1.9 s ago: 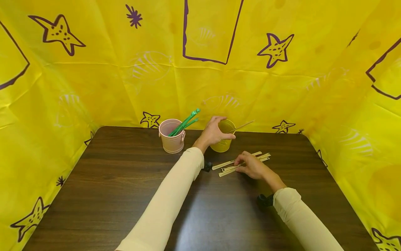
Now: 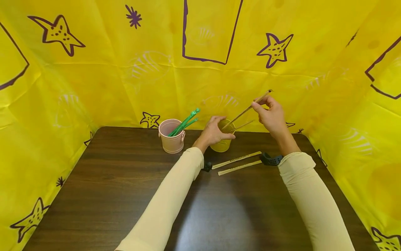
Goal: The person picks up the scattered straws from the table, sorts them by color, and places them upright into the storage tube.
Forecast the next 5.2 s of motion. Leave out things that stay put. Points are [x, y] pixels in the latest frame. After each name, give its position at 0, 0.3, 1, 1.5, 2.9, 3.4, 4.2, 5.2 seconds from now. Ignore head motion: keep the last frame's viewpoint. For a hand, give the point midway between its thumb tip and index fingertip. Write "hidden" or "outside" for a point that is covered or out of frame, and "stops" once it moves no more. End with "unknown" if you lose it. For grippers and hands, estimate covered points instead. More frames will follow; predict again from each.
tan paper-wrapped straw: [247, 109] [241, 112] [238, 123] stops
tan paper-wrapped straw: [244, 166] [244, 166] [244, 166] [244, 166] [250, 166] [260, 136] [242, 108] [239, 125]
right hand: [252, 102] [244, 106] [258, 117] [241, 153] [238, 167] [258, 129] [247, 99] [250, 113]

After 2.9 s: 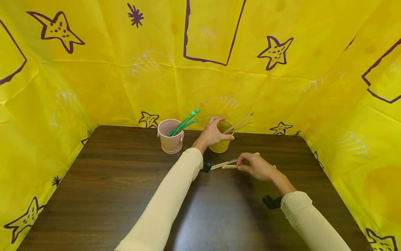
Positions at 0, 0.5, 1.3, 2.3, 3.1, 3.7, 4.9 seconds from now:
tan paper-wrapped straw: [249, 167] [259, 137] [242, 109] [239, 126] hidden hidden hidden
tan paper-wrapped straw: [235, 160] [235, 160] [235, 160] [235, 160] [235, 161] [238, 164] [254, 154]
right hand: [237, 168] [257, 131] [247, 100] [250, 114] [232, 159] [228, 168] [250, 149]

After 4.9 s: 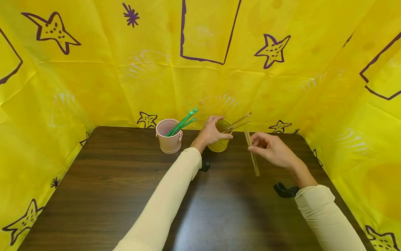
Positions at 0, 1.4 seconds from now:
tan paper-wrapped straw: [252, 153] [245, 111]
right hand: [248, 148] [247, 107]

